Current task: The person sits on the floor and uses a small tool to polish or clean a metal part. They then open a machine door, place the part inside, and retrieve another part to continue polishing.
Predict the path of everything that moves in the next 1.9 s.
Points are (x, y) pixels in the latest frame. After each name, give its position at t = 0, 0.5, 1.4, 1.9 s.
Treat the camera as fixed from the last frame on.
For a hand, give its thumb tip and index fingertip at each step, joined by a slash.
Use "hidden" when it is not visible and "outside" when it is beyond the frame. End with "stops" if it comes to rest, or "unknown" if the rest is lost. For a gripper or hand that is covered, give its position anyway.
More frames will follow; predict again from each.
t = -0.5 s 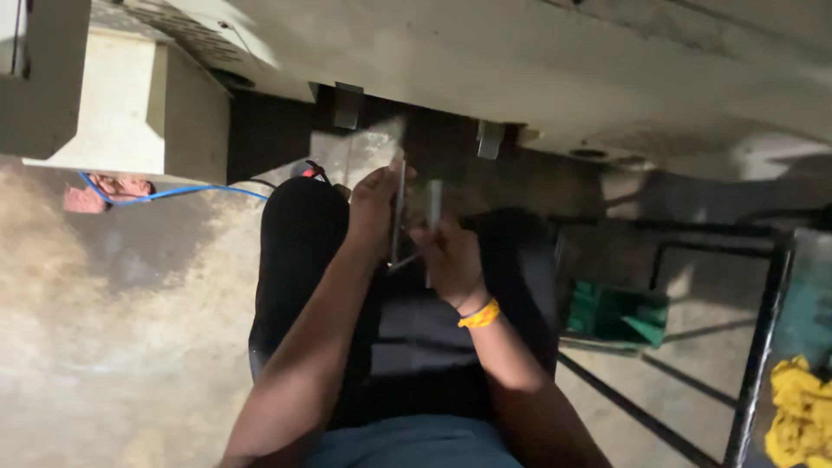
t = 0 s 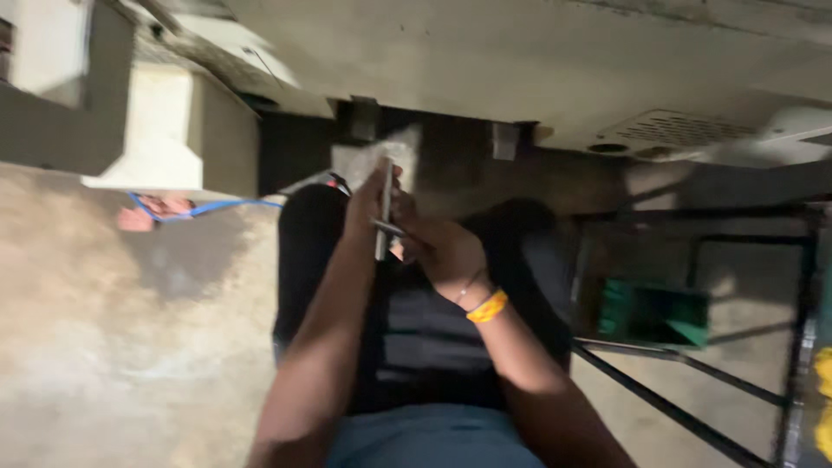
small slender metal tool: (398, 233) (397, 241) (417, 228) (422, 223)
right hand: (401, 241)/(401, 218) (410, 247)/(412, 244) (441, 209)/(436, 204) (447, 207)/(435, 207)

